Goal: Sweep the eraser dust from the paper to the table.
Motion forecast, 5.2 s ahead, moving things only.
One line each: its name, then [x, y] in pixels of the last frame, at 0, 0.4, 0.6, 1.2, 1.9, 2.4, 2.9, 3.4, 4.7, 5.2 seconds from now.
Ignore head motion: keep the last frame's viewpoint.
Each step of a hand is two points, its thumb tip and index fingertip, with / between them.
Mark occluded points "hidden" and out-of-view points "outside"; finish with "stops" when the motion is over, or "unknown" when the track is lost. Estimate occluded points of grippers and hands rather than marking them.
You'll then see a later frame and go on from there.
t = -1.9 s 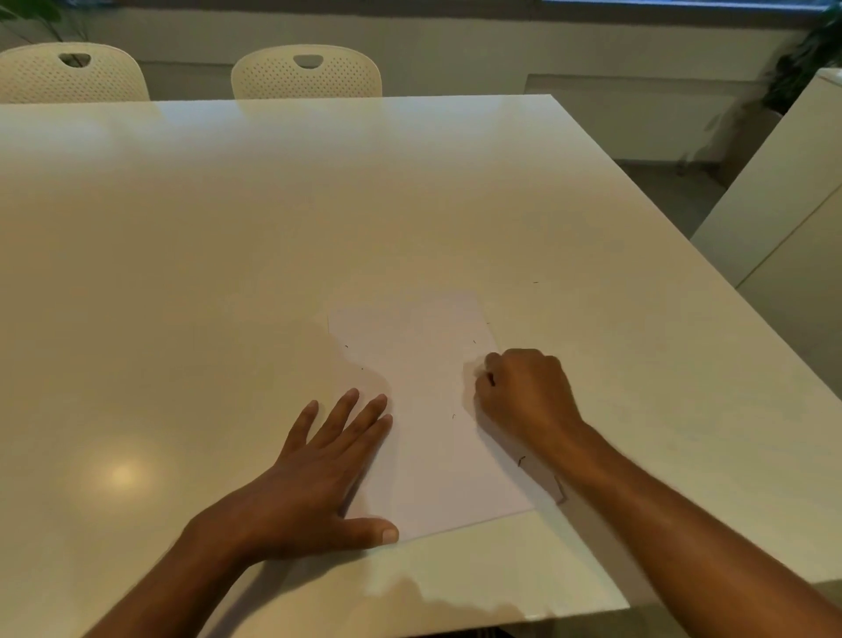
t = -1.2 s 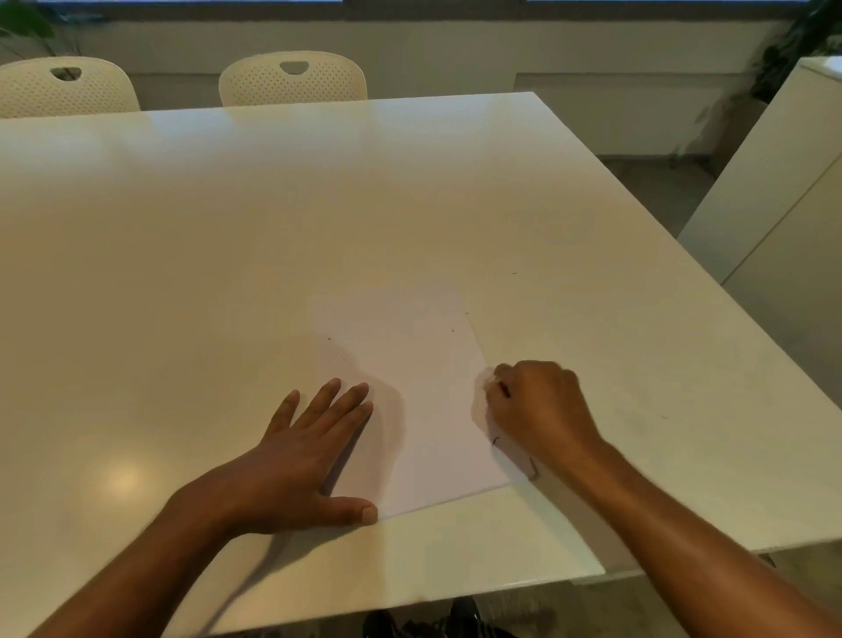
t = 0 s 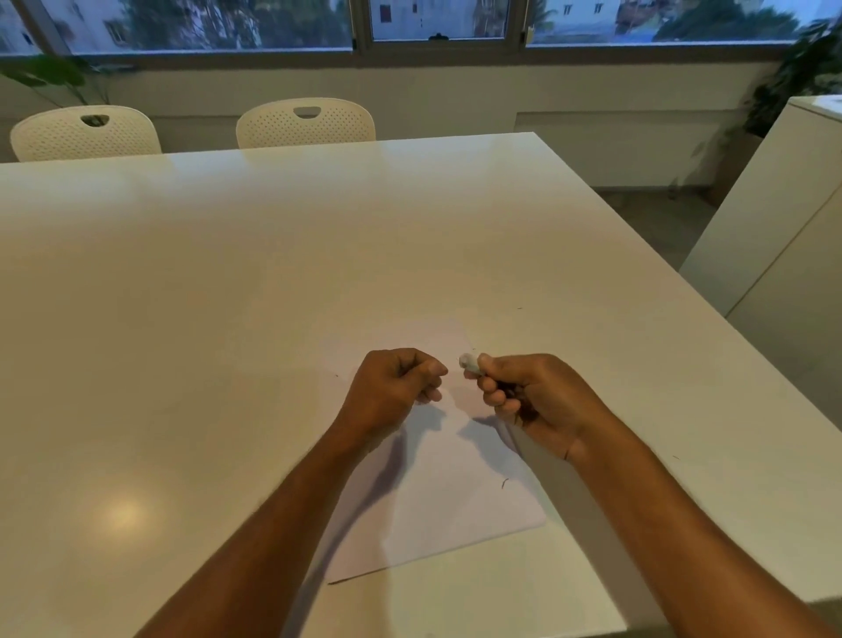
small white eraser: [470, 362] [312, 318] [277, 348] stops
left hand: [432, 362]/[442, 371] [378, 382]/[391, 374] [387, 399]/[386, 401] [362, 386]/[380, 364] [334, 414]/[325, 377] [332, 416]/[326, 375] [331, 415]/[324, 374] [329, 417]/[337, 381] stops
right hand: [479, 362]/[464, 378] [304, 316]/[323, 329] [269, 348]/[295, 345] [388, 286]/[384, 298] [362, 393]/[357, 362] [400, 380]/[398, 349] [411, 369]/[412, 339] [446, 412]/[454, 383] [367, 462]/[371, 422] [356, 406]/[359, 370]

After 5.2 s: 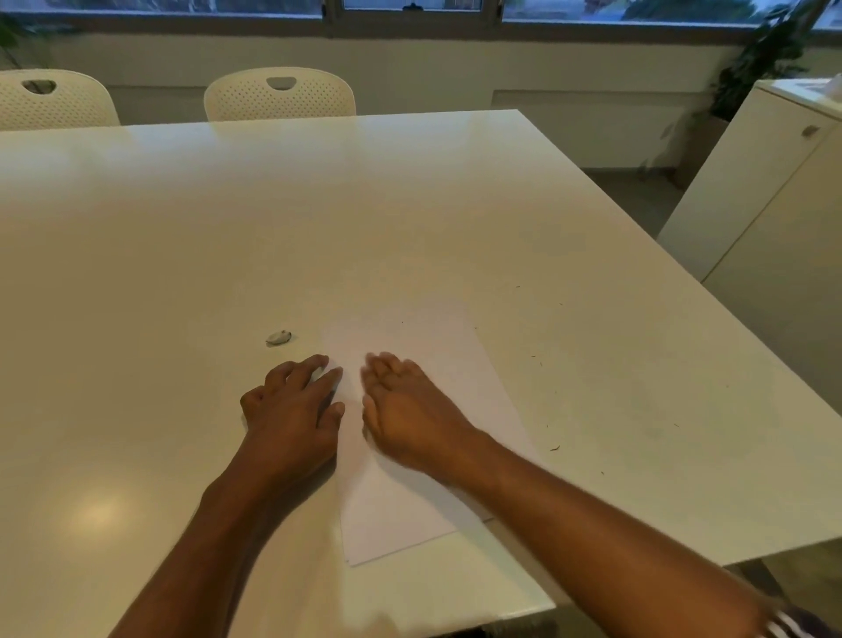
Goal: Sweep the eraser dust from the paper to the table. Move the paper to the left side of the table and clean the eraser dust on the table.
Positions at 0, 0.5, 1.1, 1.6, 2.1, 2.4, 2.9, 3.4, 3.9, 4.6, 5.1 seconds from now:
white paper sheets: [424, 416] [424, 416] [424, 416] [424, 416] [416, 411] [417, 411] [423, 371] [418, 271] [355, 238] [352, 390] [372, 405]
left hand: [337, 404]/[339, 368] [338, 405]/[340, 370] [339, 404]/[340, 368] [345, 394]/[306, 354] [336, 371]/[298, 362] [345, 362]/[299, 343] [358, 359]/[352, 336] [328, 306]/[319, 272] [289, 300]/[274, 275] [291, 395]/[291, 376] [314, 402]/[309, 393]
right hand: [365, 389]/[364, 352] [357, 364]/[356, 331] [452, 365]/[460, 332] [447, 397]/[448, 378] [447, 397]/[448, 371] [445, 397]/[448, 370] [484, 326]/[505, 302] [491, 273]/[480, 263] [479, 307]/[486, 289] [534, 459]/[514, 410] [558, 415]/[541, 381]

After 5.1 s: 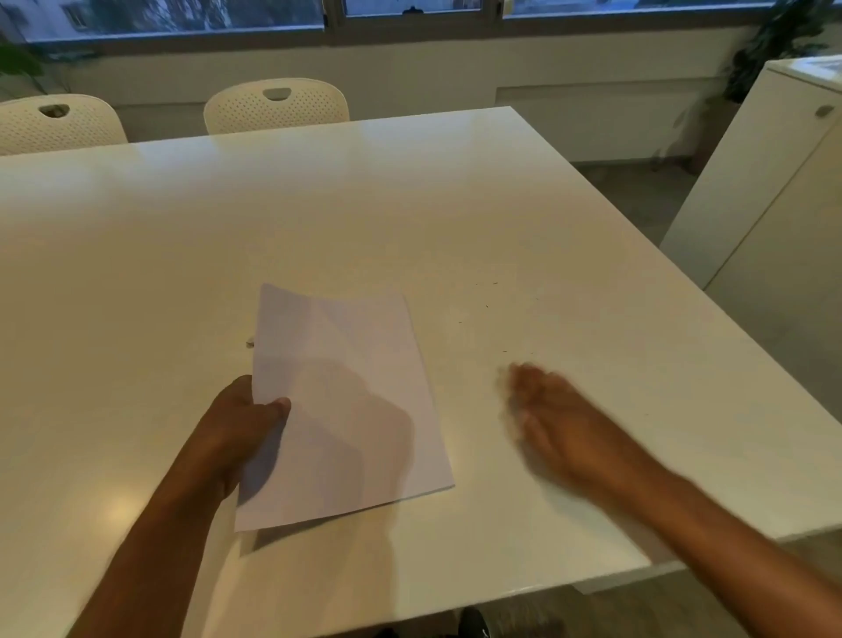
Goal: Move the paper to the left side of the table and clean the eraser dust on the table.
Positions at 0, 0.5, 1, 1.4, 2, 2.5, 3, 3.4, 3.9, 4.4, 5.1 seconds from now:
left hand: [286, 399]/[284, 391] [289, 409]/[257, 388] [304, 383]/[293, 357] [344, 367]/[333, 355] [367, 364]/[355, 338] [374, 388]/[393, 339] [401, 357]/[405, 325] [468, 373]/[474, 337] [517, 356]/[517, 321] [509, 358]/[507, 327] [509, 354]/[513, 317]
right hand: [518, 408]/[508, 376] [521, 381]/[519, 361] [499, 361]/[498, 356] [520, 316]/[523, 299] [492, 306]/[497, 288] [497, 311]/[499, 297] [485, 332]/[493, 302] [563, 327]/[564, 309] [601, 358]/[585, 336] [639, 347]/[611, 326] [548, 377]/[521, 348]

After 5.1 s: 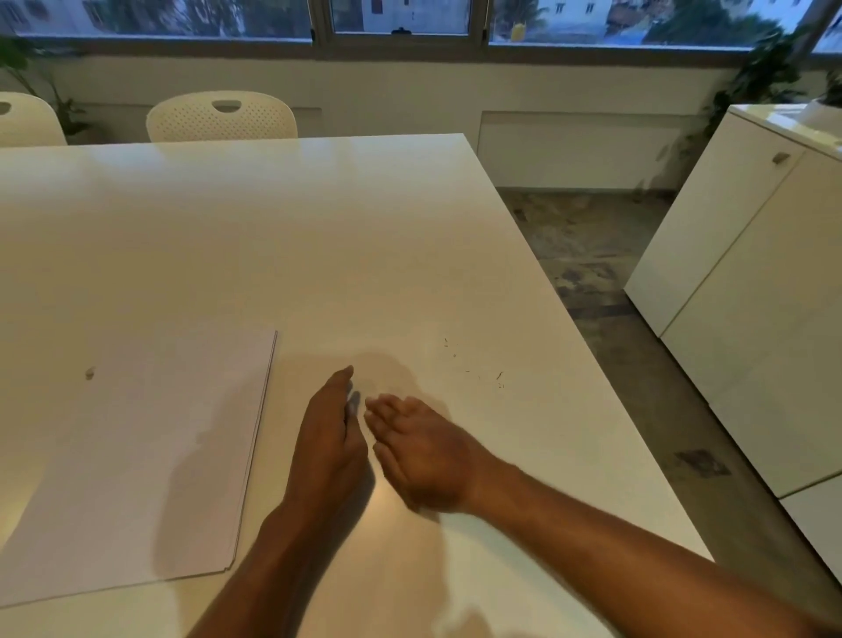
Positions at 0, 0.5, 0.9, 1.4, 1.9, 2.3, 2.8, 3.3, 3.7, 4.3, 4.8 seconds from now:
right hand: [374, 438]/[365, 400] [383, 364]/[384, 340] [373, 316]/[386, 296] [432, 365]/[447, 331] [442, 403]/[441, 372] [493, 400]/[483, 366] [500, 427]/[491, 391] [460, 395]/[456, 365] [505, 451]/[486, 413] [493, 436]/[478, 404] [410, 341]/[416, 320]

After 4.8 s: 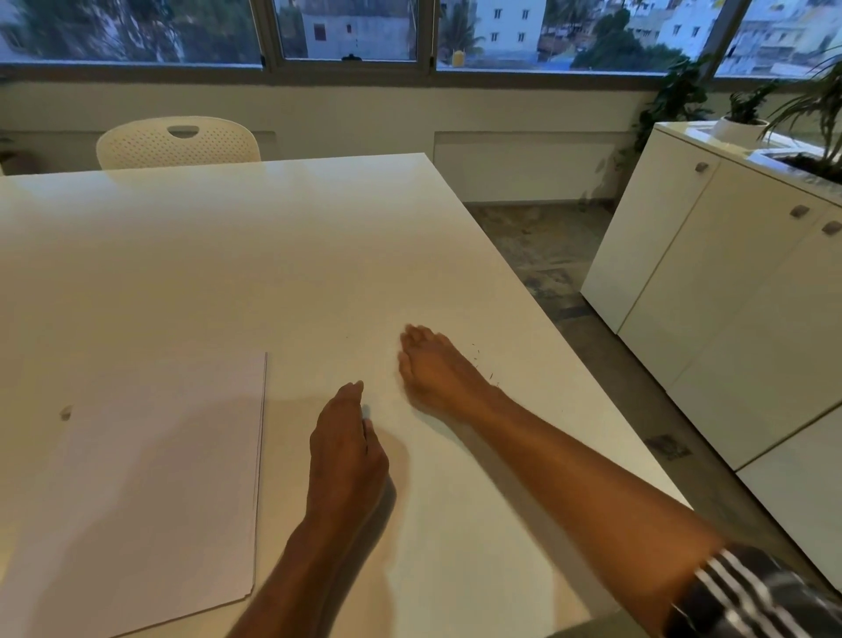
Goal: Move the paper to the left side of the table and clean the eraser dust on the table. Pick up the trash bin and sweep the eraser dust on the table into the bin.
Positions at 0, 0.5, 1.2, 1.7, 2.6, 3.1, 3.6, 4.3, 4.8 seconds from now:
blue plastic trash bin: hidden hidden hidden [767, 481] [545, 512] [539, 508] [619, 439] [719, 367] [636, 369]
left hand: [361, 419]/[357, 383] [364, 414]/[360, 385] [491, 422]/[475, 395] [744, 398]/[725, 369] [537, 524]/[528, 513] [525, 527]/[521, 519] [600, 462]/[596, 445] [694, 366]/[679, 339] [471, 361]/[428, 360]
right hand: [405, 350]/[407, 330] [480, 363]/[489, 342] [512, 423]/[498, 389] [698, 385]/[681, 373] [591, 509]/[588, 508] [572, 519]/[570, 521] [653, 453]/[650, 446] [734, 366]/[718, 352] [680, 377]/[669, 356]

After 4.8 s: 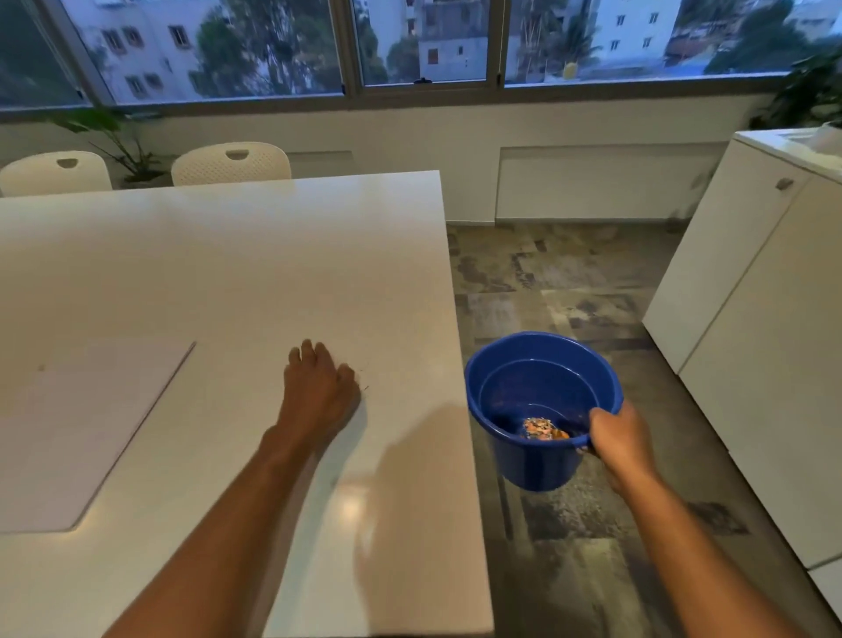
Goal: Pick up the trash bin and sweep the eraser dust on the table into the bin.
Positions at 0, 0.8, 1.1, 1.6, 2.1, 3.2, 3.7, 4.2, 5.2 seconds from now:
left hand: [341, 370]/[317, 365] [377, 363]/[345, 347] [497, 371]/[473, 341] [456, 392]/[398, 367] [470, 354]/[427, 328] [565, 399]/[523, 360] [453, 442]/[386, 407] [489, 404]/[447, 360] [354, 397]/[301, 390]
right hand: [590, 421]/[591, 397] [584, 425]/[592, 407] [581, 422]/[590, 403] [581, 428]/[589, 396] stops

